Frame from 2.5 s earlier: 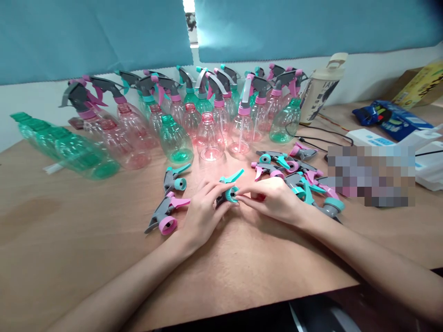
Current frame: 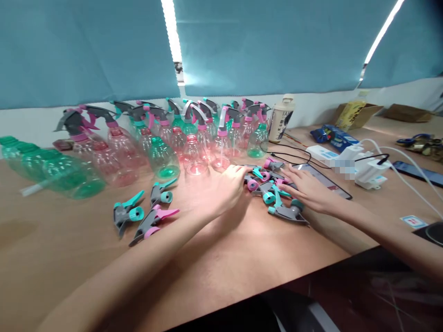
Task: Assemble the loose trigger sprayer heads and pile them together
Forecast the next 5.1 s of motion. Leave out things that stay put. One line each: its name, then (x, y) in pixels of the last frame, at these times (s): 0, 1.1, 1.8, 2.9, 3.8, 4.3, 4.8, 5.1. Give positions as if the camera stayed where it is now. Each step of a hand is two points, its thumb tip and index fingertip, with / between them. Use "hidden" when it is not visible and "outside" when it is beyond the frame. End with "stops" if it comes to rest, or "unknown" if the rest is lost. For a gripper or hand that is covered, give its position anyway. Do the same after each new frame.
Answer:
pink and gray sprayer head: (250, 184) (237, 197) (213, 217) (209, 214) (222, 197) (213, 217) stops
teal and gray sprayer head: hidden (231, 179) (231, 179) (231, 179) (240, 189) (231, 190) stops
pink and gray sprayer head: hidden (266, 171) (266, 171) (266, 168) (253, 169) (243, 171) stops
left hand: (247, 181)/(251, 171) (242, 206)/(242, 198) (221, 217)/(214, 214) (215, 212)/(214, 203) (225, 197)/(222, 188) (215, 215)/(214, 206) stops
right hand: (279, 187)/(278, 172) (257, 221)/(254, 181) (227, 199)/(226, 195) (256, 163)/(264, 164) (234, 197)/(230, 186) (251, 223)/(245, 189) (227, 200)/(230, 190) (244, 167)/(249, 164)

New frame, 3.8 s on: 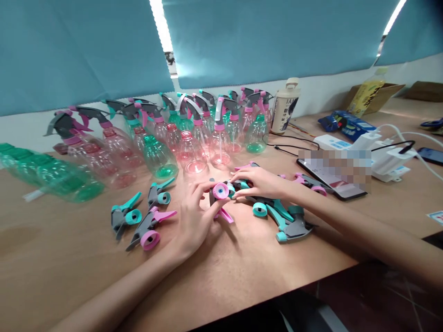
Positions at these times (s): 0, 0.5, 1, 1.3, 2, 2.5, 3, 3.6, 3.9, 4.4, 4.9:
pink and gray sprayer head: (219, 197) (210, 220) (210, 220) (209, 220) (210, 220) (210, 218) (208, 218) (200, 215) (199, 217) (200, 218) (204, 223)
teal and gray sprayer head: (240, 187) (230, 189) (233, 190) (228, 188) stops
pink and gray sprayer head: (313, 186) (313, 186) (313, 186) (312, 189) (311, 193) (310, 196) (255, 187) (259, 187) stops
pink and gray sprayer head: (254, 165) (242, 168) (242, 168) (244, 166) (233, 174) stops
left hand: (224, 197)/(220, 188) (213, 217)/(211, 208) (213, 218)/(210, 208) (213, 217)/(210, 208) (213, 219)/(210, 209) (213, 217)/(210, 208) (211, 216)/(207, 207) (206, 214)/(204, 198) (204, 216)/(204, 200) (206, 216)/(205, 202) (204, 217)/(208, 208)
right hand: (234, 196)/(229, 184) (253, 224)/(245, 188) (226, 200)/(230, 188) (245, 163)/(250, 159) (274, 182)/(274, 172) (299, 182)/(302, 184) (235, 179)/(238, 177) (207, 211)/(207, 215) (205, 216)/(202, 211) (206, 216)/(207, 213) (202, 220)/(201, 206)

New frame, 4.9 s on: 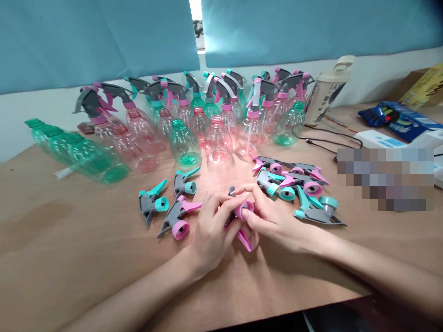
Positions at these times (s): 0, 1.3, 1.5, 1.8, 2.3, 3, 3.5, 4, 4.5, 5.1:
pink and gray sprayer head: (242, 217) (243, 216) (243, 216) (245, 217) (245, 216) (242, 208) (230, 199) (239, 209) (238, 216) (240, 212)
left hand: (241, 211)/(247, 202) (244, 212)/(248, 203) (244, 211)/(250, 204) (249, 213)/(251, 206) (246, 210)/(251, 205) (245, 208)/(250, 196) (237, 200)/(237, 186) (247, 210)/(246, 192) (249, 210)/(244, 198) (250, 214)/(247, 196)
right hand: (239, 214)/(235, 198) (241, 211)/(233, 201) (244, 210)/(235, 197) (249, 215)/(234, 193) (249, 212)/(233, 195) (251, 212)/(230, 188) (251, 210)/(235, 190) (258, 180)/(249, 197) (249, 205)/(239, 197) (252, 198)/(253, 201)

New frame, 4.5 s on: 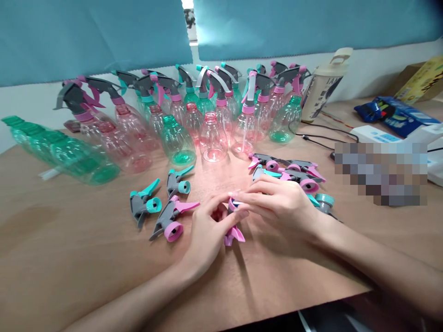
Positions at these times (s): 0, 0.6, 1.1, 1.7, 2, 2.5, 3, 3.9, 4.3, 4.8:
pink and gray sprayer head: (233, 217) (235, 213) (238, 215) (240, 218) (242, 220) (237, 217) stops
left hand: (244, 210)/(240, 198) (246, 214)/(242, 196) (249, 217)/(247, 201) (252, 223)/(251, 207) (250, 223)/(252, 207) (246, 220)/(248, 204) (245, 221)/(247, 206) (246, 219)/(246, 201) stops
right hand: (244, 206)/(234, 197) (247, 198)/(248, 201) (256, 206)/(250, 207) (258, 214)/(250, 213) (255, 212)/(251, 217) (249, 212)/(246, 217) (251, 210)/(245, 213) (249, 210)/(245, 211) (242, 212)/(242, 215) (240, 209)/(238, 212)

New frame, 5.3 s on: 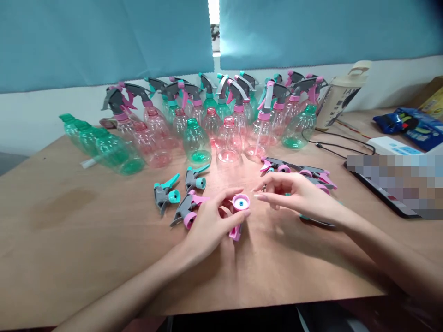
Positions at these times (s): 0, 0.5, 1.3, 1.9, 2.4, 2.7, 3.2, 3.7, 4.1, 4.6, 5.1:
pink and gray sprayer head: (239, 209) (162, 176) (169, 178) (174, 179) stops
teal and gray sprayer head: (273, 180) (273, 180) (273, 180) (282, 187) (255, 200) (252, 207) (241, 194) (243, 191) (240, 193) stops
pink and gray sprayer head: (276, 166) (276, 166) (276, 166) (276, 166) (266, 162) (269, 169) (279, 183) (276, 176) stops
left hand: (248, 211)/(246, 193) (166, 180)/(176, 170) (186, 182)/(201, 179) (273, 185)/(283, 182) (262, 205)/(273, 199) (262, 218)/(269, 210) (250, 205)/(252, 194) (250, 202)/(252, 187) (250, 200)/(248, 188) (246, 205)/(247, 189) (242, 203)/(246, 189)
right hand: (257, 200)/(254, 197) (263, 199)/(261, 195) (286, 213)/(279, 208) (308, 216)/(300, 187) (268, 179)/(259, 169) (262, 174)/(259, 173) (260, 175)/(261, 175) (265, 169)/(265, 167) (253, 191)/(251, 193) (242, 207)/(245, 195) (246, 205)/(242, 196)

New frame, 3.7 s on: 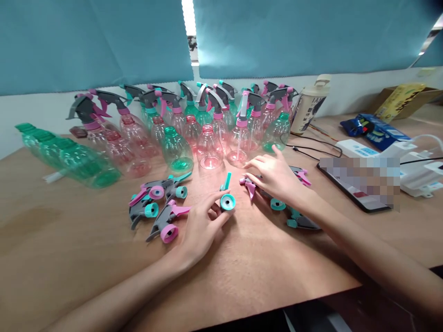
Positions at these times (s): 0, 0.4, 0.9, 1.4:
right hand: (245, 176)/(245, 174) (232, 200)/(229, 202) (222, 217)/(225, 204) (225, 215)/(222, 205)

